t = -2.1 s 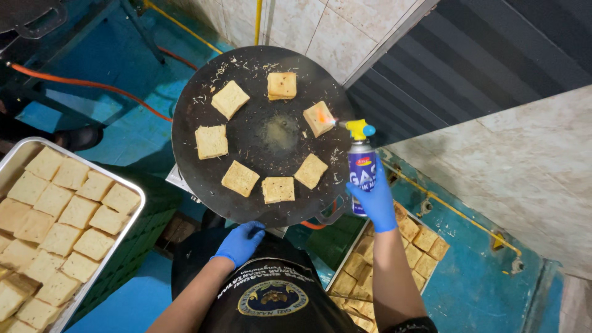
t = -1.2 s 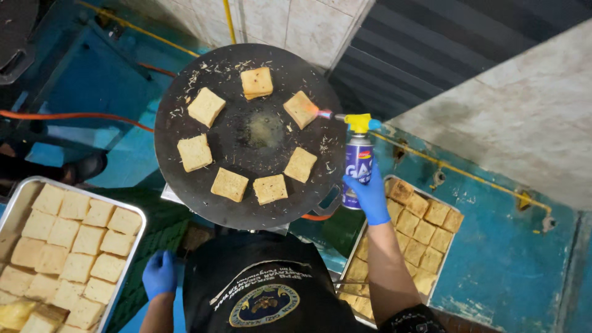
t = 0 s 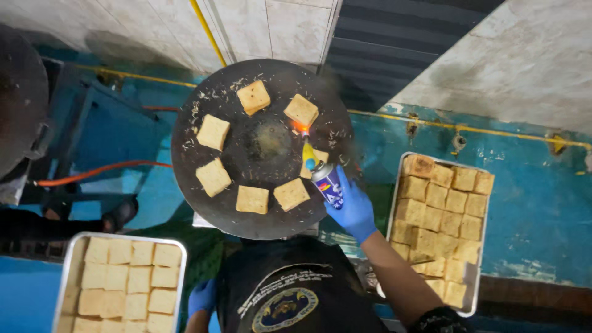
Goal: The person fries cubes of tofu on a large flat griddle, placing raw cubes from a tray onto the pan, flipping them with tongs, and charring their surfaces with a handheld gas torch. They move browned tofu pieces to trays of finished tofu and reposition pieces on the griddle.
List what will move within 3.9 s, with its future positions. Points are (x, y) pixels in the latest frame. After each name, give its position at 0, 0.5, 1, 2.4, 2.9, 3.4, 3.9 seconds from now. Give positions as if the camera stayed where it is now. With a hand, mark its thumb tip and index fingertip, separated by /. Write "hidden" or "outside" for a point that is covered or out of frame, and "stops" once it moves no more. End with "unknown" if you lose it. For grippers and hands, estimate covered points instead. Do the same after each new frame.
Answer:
gas torch with blue canister and yellow head: (325, 180) (297, 163) (304, 166) (289, 130) (301, 126) (299, 133) (292, 148)
left hand: (216, 271)/(214, 273) (203, 265)/(206, 268) (193, 254)/(198, 251) (225, 232)/(231, 227) stops
right hand: (326, 205)/(341, 166) (309, 188)/(309, 153) (314, 192)/(317, 156) (274, 146)/(294, 117) (285, 141)/(309, 110) (284, 149)/(307, 120) (277, 165)/(301, 136)

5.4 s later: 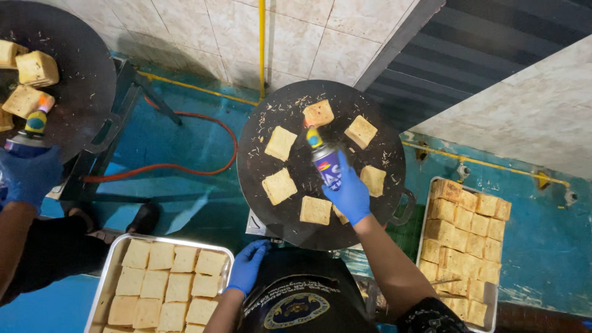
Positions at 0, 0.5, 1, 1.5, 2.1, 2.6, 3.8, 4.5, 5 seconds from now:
gas torch with blue canister and yellow head: (327, 165) (305, 156) (331, 184) (344, 170) (339, 158) (346, 176) (356, 219) (348, 220) (338, 224)
left hand: (263, 249)/(268, 243) (256, 250)/(262, 244) (267, 246)/(270, 240) (278, 242)/(280, 237) (283, 242)/(283, 237) (286, 241)/(287, 236) (299, 246)/(301, 242) stops
right hand: (323, 189)/(342, 150) (312, 181)/(319, 142) (328, 207)/(338, 169) (339, 192)/(347, 161) (334, 180)/(342, 147) (341, 200)/(351, 166) (350, 246)/(365, 206) (344, 248)/(357, 206) (335, 252)/(346, 207)

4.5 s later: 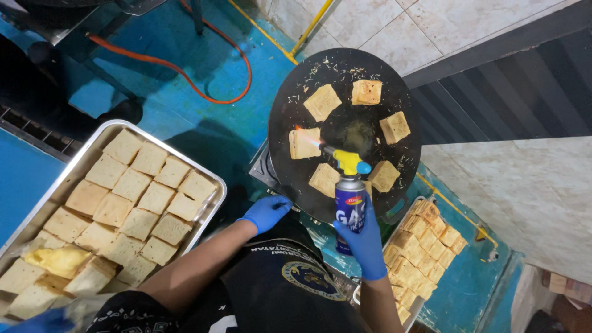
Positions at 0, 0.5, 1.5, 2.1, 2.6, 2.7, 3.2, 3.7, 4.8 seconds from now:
gas torch with blue canister and yellow head: (350, 201) (339, 201) (310, 194) (349, 209) (322, 229) (327, 230) (345, 268) outside outside
left hand: (289, 207)/(289, 203) (289, 207)/(289, 202) (282, 209)/(282, 205) (288, 218)/(288, 214) (301, 230)/(304, 224) (305, 231)/(309, 223) (330, 284)/(337, 256) outside outside
right hand: (337, 224)/(361, 192) (328, 225)/(354, 189) (313, 221)/(330, 178) (334, 228)/(360, 204) (302, 250)/(330, 225) (303, 246)/(333, 223) (339, 291)/(353, 278) outside outside

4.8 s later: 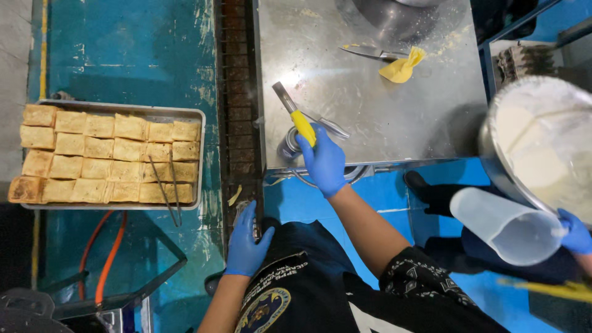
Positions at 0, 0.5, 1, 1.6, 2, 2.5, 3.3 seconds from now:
metal tongs: (167, 190) (167, 190) (167, 190) (167, 190) (167, 190) (171, 183) (177, 174)
left hand: (272, 229)/(252, 201) (268, 228)/(257, 204) (265, 228)/(256, 206) (228, 241)/(218, 228) (200, 289)/(193, 289) outside outside
right hand: (299, 137)/(311, 123) (282, 139)/(290, 124) (282, 139)/(292, 119) (327, 124)/(338, 105) (298, 201)/(309, 204) (195, 228)/(192, 215) (204, 198)/(201, 187)

